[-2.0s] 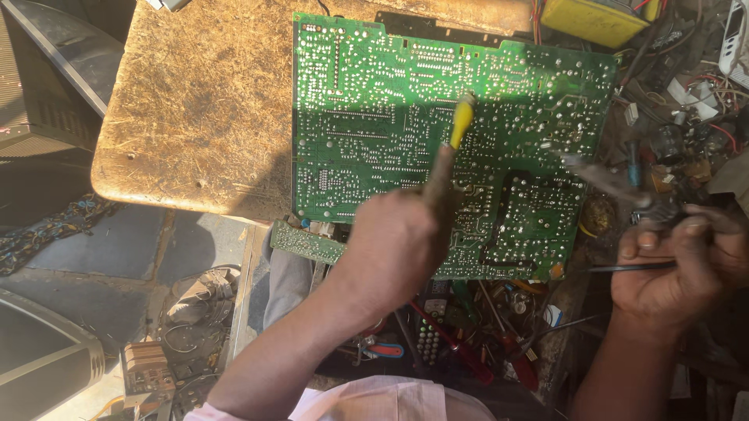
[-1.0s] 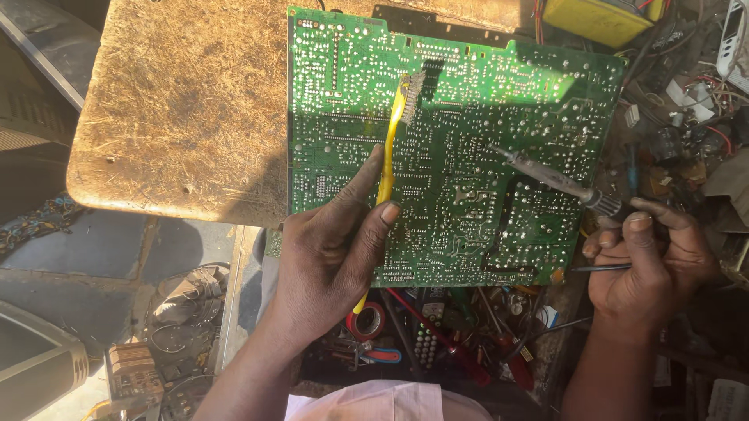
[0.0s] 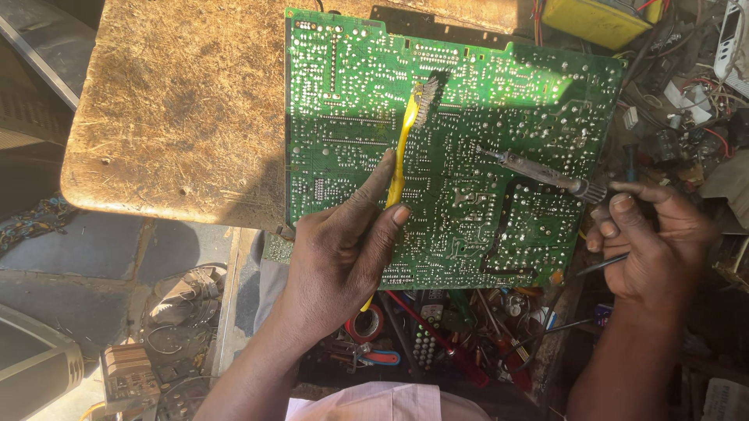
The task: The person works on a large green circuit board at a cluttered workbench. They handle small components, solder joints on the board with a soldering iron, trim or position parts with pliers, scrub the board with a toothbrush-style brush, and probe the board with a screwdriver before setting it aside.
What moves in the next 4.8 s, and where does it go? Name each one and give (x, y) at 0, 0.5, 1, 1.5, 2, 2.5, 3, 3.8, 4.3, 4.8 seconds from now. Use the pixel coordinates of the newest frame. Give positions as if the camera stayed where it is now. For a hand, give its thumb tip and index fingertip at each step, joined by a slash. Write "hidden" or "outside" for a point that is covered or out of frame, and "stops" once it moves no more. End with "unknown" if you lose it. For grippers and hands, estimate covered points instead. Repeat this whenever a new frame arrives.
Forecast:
yellow toothbrush: (396, 187) (410, 191) (468, 173) (499, 236) (397, 195) (402, 198) (459, 182) (489, 305) (387, 208) (416, 209)
soldering iron: (588, 191) (592, 175) (587, 181) (691, 189) (597, 193) (586, 211) (574, 216) (610, 211) (587, 204) (593, 179)
left hand: (402, 216)/(389, 152) (418, 221)/(406, 157) (434, 245)/(454, 170) (451, 239)/(476, 181) (408, 229)/(395, 165) (408, 228)/(397, 166) (460, 233)/(447, 170) (473, 297)/(500, 255) (392, 238)/(387, 177) (425, 232)/(418, 169)
right hand: (620, 196)/(617, 196) (623, 180)/(622, 177) (617, 186)/(617, 183) (725, 227)/(711, 243) (636, 204)/(634, 206) (616, 228)/(613, 223) (602, 231)/(602, 226) (640, 238)/(637, 238) (622, 219)/(619, 216) (621, 186)/(623, 182)

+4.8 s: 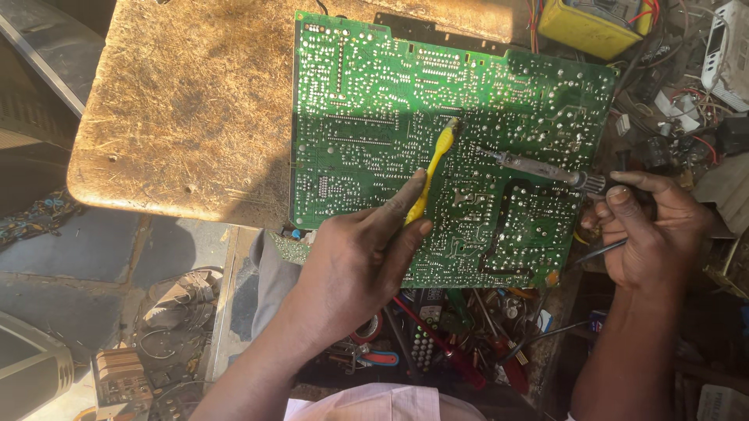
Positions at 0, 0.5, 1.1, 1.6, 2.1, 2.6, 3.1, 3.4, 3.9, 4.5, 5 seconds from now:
yellow toothbrush: (418, 207) (467, 164) (472, 172) (462, 241) (395, 195) (422, 197) (484, 205) (474, 171) (260, 149) (261, 152) (277, 159)
soldering iron: (588, 182) (583, 184) (711, 190) (605, 196) (586, 198) (580, 196) (674, 194) (629, 193) (589, 207) (584, 205) (586, 197)
left hand: (427, 229)/(420, 168) (449, 223)/(455, 160) (451, 239)/(461, 174) (468, 269)/(478, 216) (404, 217)/(392, 157) (433, 220)/(423, 161) (450, 247)/(470, 195) (438, 233)/(475, 181) (287, 174)/(250, 125) (278, 172)/(237, 124) (295, 175)/(254, 126)
right hand: (614, 190)/(616, 185) (607, 190)/(608, 186) (714, 226)/(708, 233) (639, 211)/(635, 210) (618, 207)/(615, 207) (608, 205)/(605, 203) (688, 218)/(679, 220) (652, 220)/(649, 223) (619, 223)/(619, 218) (615, 214)/(613, 213) (613, 207)/(613, 203)

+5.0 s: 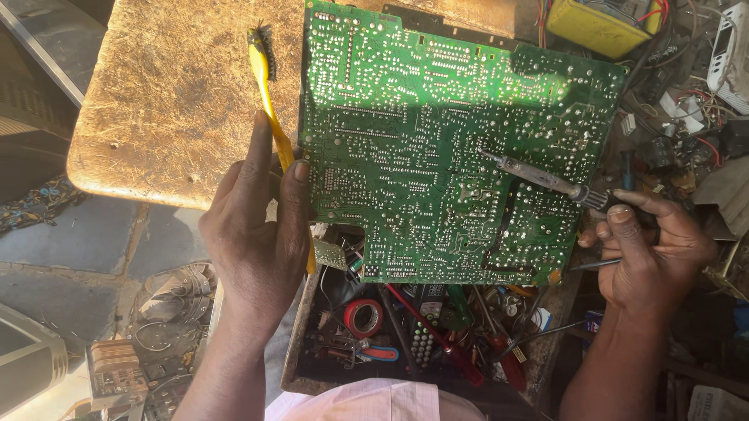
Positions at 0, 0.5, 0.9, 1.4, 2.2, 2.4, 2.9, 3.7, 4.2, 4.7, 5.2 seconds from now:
yellow toothbrush: (283, 150) (443, 165) (464, 174) (483, 193) (292, 138) (272, 136) (270, 138) (272, 137) (268, 138) (274, 139) (274, 138)
soldering iron: (590, 196) (585, 198) (573, 200) (700, 216) (592, 203) (594, 198) (606, 179) (613, 172) (619, 165) (632, 131) (622, 67)
left hand: (300, 167)/(260, 116) (439, 218)/(434, 155) (433, 238)/(457, 172) (470, 244)/(490, 186) (315, 159)/(281, 108) (288, 153)/(251, 105) stops
right hand: (617, 207)/(617, 203) (611, 207)/(610, 204) (599, 210)/(600, 205) (716, 242)/(699, 248) (622, 219)/(620, 216) (625, 213)/(623, 213) (636, 186)/(639, 181) (641, 178)/(645, 174) (651, 177)/(656, 173) (677, 129)/(678, 119) (659, 42)/(652, 29)

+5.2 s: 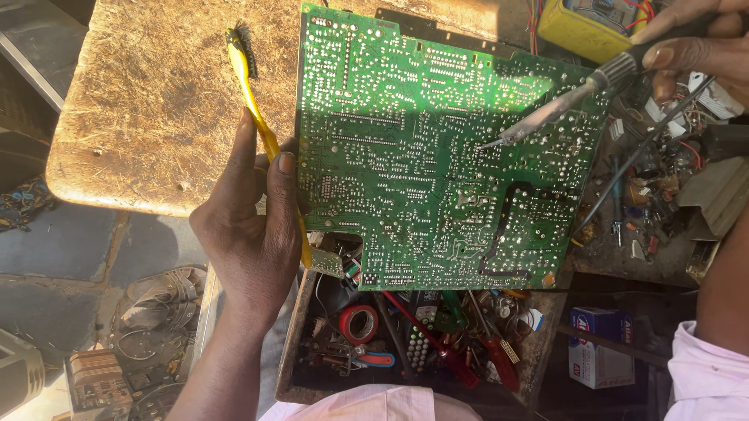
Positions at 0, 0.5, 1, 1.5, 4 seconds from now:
yellow toothbrush: (269, 145) (269, 143) (270, 144) (284, 152) (289, 78)
soldering iron: (611, 74) (602, 68) (615, 111) (601, 168) (649, 183)
left hand: (285, 162)/(246, 115) (283, 163)/(248, 115) (286, 162)/(251, 116) (297, 168)/(265, 118) outside/(287, 5)
right hand: (646, 51)/(639, 37) (626, 45)/(613, 37) (656, 101)/(653, 88) (631, 173)/(633, 163) (676, 199)/(655, 174)

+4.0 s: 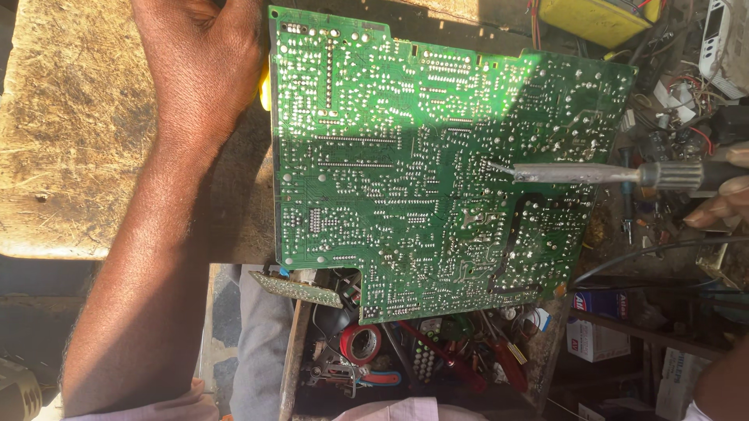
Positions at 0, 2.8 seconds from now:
soldering iron: (661, 175) (650, 134)
right hand: (692, 193)/(667, 165) (678, 113)/(678, 106)

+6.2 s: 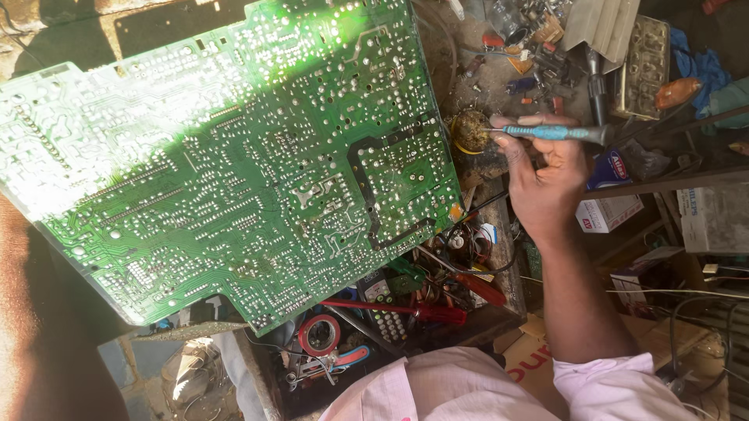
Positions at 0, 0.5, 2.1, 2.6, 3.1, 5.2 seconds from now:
large green circuit board: hidden (255, 160) hidden hidden (292, 144) hidden
small blue screwdriver: (545, 132) (536, 127) (413, 105) (410, 103) (411, 102) (409, 137)
right hand: (504, 134)/(522, 122) (499, 132)/(516, 125) (400, 111)/(424, 86) (393, 109)/(418, 82) (398, 111)/(420, 81) (394, 140)/(413, 127)

